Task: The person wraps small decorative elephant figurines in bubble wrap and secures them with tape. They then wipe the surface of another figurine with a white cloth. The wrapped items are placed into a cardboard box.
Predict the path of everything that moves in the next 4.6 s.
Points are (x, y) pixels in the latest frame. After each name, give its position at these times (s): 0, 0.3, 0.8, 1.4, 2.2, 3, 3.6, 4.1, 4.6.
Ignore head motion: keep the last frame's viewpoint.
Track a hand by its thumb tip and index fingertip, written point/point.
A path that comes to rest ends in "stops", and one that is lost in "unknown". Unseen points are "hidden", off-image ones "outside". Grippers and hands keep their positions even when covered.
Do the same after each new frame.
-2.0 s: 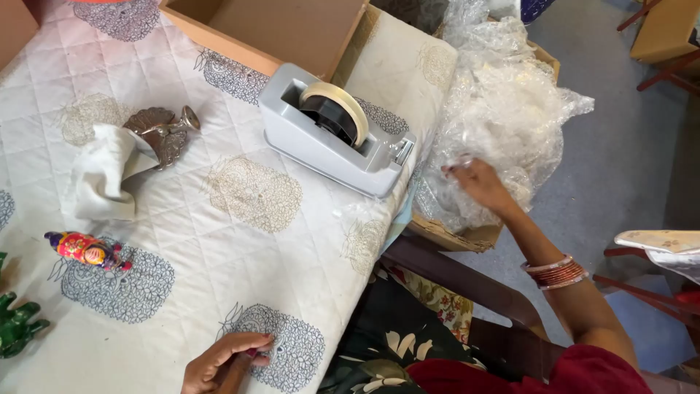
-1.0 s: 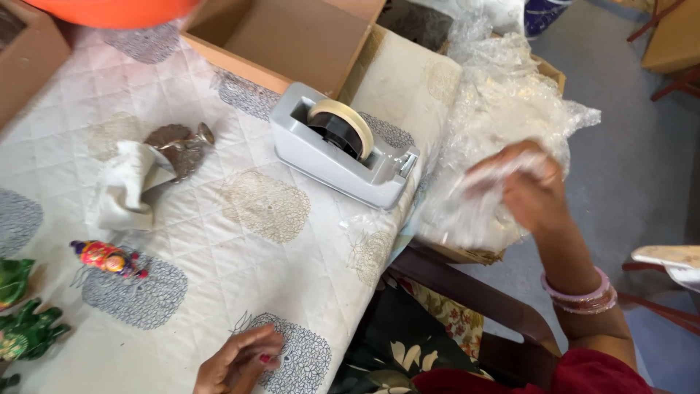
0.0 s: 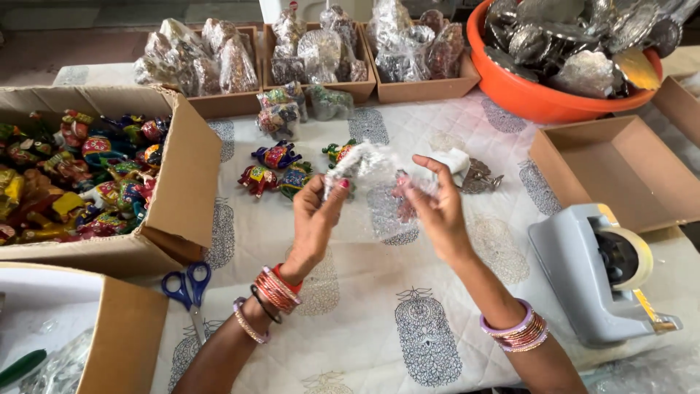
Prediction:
small clear bubble wrap piece: (372, 186) (363, 190) (374, 191) (396, 318) outside (695, 375) hidden hidden hidden
larger clear bubble wrap sheet: hidden hidden hidden (641, 370) outside outside outside outside (503, 152)
left hand: (343, 185)/(342, 194) (330, 183)/(326, 193) (335, 189)/(338, 198) (390, 294)/(397, 287) (570, 388)/(616, 388) outside/(684, 331) (586, 379)/(601, 381) outside (473, 171)/(487, 155)
right hand: (407, 187)/(414, 160) (418, 178)/(411, 173) (426, 176)/(421, 176) (637, 385)/(638, 350) outside outside outside outside (497, 170)/(524, 135)

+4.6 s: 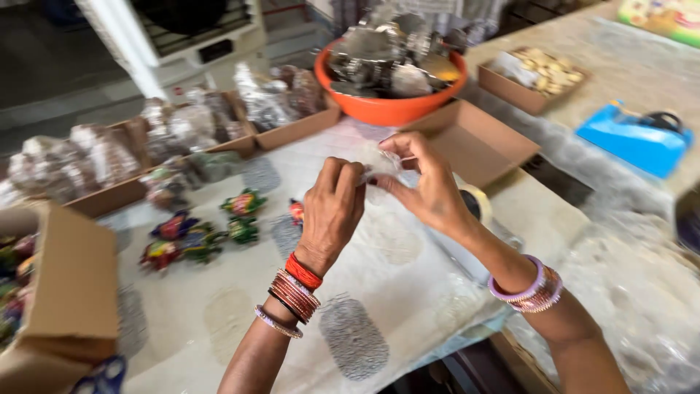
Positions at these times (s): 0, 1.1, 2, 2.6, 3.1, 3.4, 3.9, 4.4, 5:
larger clear bubble wrap sheet: (375, 164) (213, 114) (249, 123) (253, 119) (234, 119) (217, 138) (285, 82) (246, 131) (257, 115)
left hand: (359, 185)/(361, 169) (218, 144)/(200, 137) (244, 140)/(238, 148) (211, 134)/(204, 142) (150, 139)/(149, 142) (162, 135)/(159, 142) (259, 125)/(229, 118) (205, 132)/(211, 131) (224, 135)/(222, 132)
right hand: (376, 179)/(387, 147) (246, 110)/(230, 83) (265, 118)/(271, 116) (291, 92)/(308, 87) (319, 101)/(333, 81) (259, 120)/(268, 83) (267, 104)/(280, 90) (281, 117)/(284, 93) (285, 107)/(300, 80)

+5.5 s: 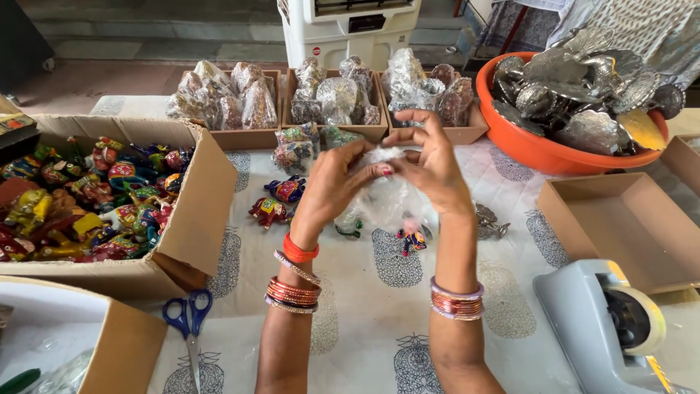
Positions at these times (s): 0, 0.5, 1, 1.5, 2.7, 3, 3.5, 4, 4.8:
larger clear bubble wrap sheet: (385, 192) (364, 160) (369, 150) (379, 160) (390, 165) (391, 167) (389, 162) (407, 151) (340, 173)
left hand: (388, 168)/(374, 152) (361, 144)/(354, 135) (322, 127)/(316, 126) (336, 140)/(334, 128) (320, 131)/(309, 122) (316, 148)/(321, 140) (321, 137)/(318, 130) (330, 142)/(324, 139) (292, 134)/(288, 132)
right hand: (385, 165)/(399, 116) (399, 153)/(401, 143) (423, 125)/(430, 122) (432, 118)/(437, 104) (490, 116)/(490, 116) (490, 112)/(487, 112) (465, 122)/(470, 123) (478, 158)/(521, 144) (396, 208)/(399, 204)

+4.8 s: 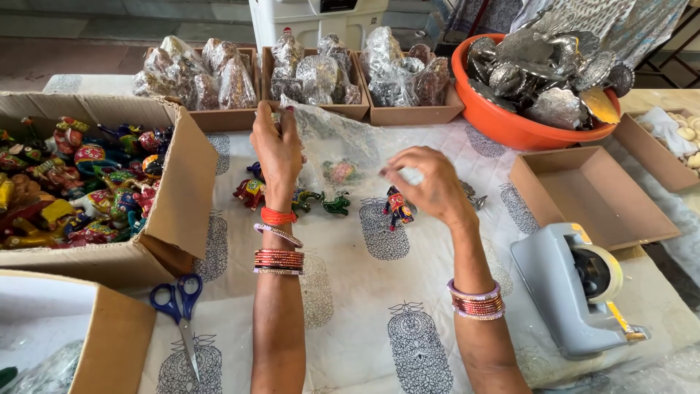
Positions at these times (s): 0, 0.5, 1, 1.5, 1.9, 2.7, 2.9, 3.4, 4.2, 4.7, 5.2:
larger clear bubble wrap sheet: (334, 148) (342, 154) (364, 204) (370, 172) (370, 161) (403, 158) (387, 186) (412, 190) (391, 199) (389, 181) (395, 162)
red and blue painted animal figurine: (398, 207) (401, 208) (423, 251) (368, 234) (370, 195) (393, 172) (398, 171) (391, 172) (381, 175) (369, 169) (373, 157)
left hand: (287, 110)/(282, 109) (310, 113)/(306, 112) (392, 155)/(382, 146) (379, 140)/(363, 139) (373, 136)/(358, 137) (402, 166)/(394, 160) (404, 162)/(400, 152) (424, 205)/(422, 186) (386, 194)/(380, 154) (367, 192)/(368, 154) (373, 176)/(376, 140)
right hand: (387, 179)/(389, 175) (400, 218)/(400, 199) (438, 271)/(420, 236) (373, 250)/(359, 229) (378, 208)/(368, 185) (387, 186)/(385, 146) (384, 193)/(387, 168) (419, 169)/(379, 162) (392, 188)/(388, 153) (414, 157)/(415, 138) (449, 161)/(419, 127)

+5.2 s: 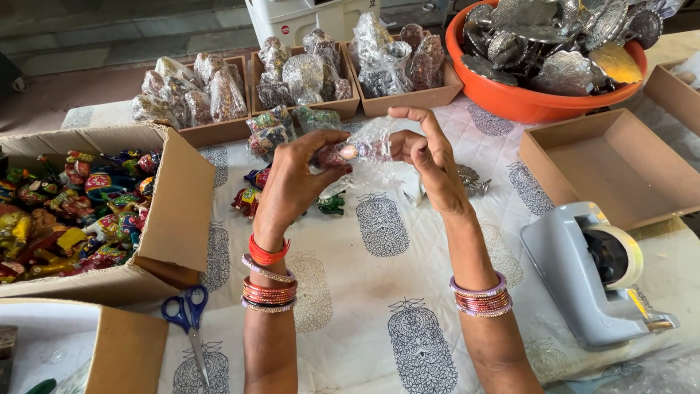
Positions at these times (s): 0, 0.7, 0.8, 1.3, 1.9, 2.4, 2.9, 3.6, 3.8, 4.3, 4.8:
larger clear bubble wrap sheet: (370, 155) (351, 144) (351, 140) (346, 143) (353, 145) (355, 141) (360, 122) (351, 123) (350, 123) (340, 119) (333, 127)
red and blue painted animal figurine: (341, 154) (335, 145) (335, 143) (335, 147) (348, 145) (351, 141) (354, 139) (346, 141) (345, 139) (330, 136) (321, 138)
left hand: (350, 173)/(347, 135) (343, 157)/(331, 141) (341, 154)/(332, 136) (333, 143)/(323, 109) (342, 142)/(337, 108) (349, 143)/(333, 99) (357, 142)/(333, 95) (356, 147)/(357, 137) (354, 147)/(356, 139) (345, 139)/(348, 128) (323, 125)/(333, 122)
right hand: (419, 150)/(395, 114) (376, 160)/(380, 141) (371, 163)/(376, 136) (375, 153)/(380, 130) (376, 150)/(397, 141) (377, 154)/(373, 143) (380, 148)/(377, 130) (363, 154)/(373, 119) (363, 154)/(372, 124) (385, 141)/(427, 101) (376, 145)/(374, 137)

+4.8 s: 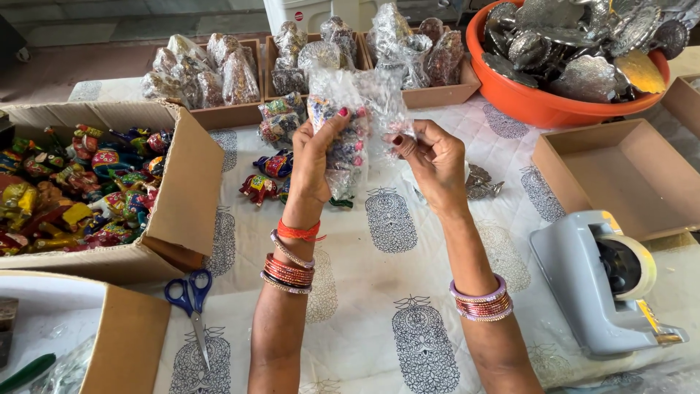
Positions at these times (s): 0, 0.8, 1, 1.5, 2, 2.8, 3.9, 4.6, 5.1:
larger clear bubble wrap sheet: (352, 118) (356, 104) (352, 103) (339, 103) (346, 100) (381, 134) (399, 143) (405, 187) (405, 186)
red and blue painted animal figurine: (339, 129) (346, 120) (346, 124) (333, 123) (341, 118) (370, 140) (384, 146) (401, 198) (400, 201)
left hand: (343, 116)/(352, 113) (346, 120)/(338, 106) (317, 115)/(349, 97) (294, 114)/(329, 84) (301, 107)/(344, 92) (399, 159)/(387, 110) (407, 153)/(402, 140) (412, 155)/(391, 119) (416, 158)/(406, 140)
right hand: (395, 139)/(393, 131) (370, 157)/(369, 133) (368, 159)/(365, 126) (346, 171)/(353, 128) (348, 175)/(336, 143) (406, 153)/(425, 89) (428, 139)/(442, 99) (431, 135)/(433, 127) (434, 135)/(436, 127)

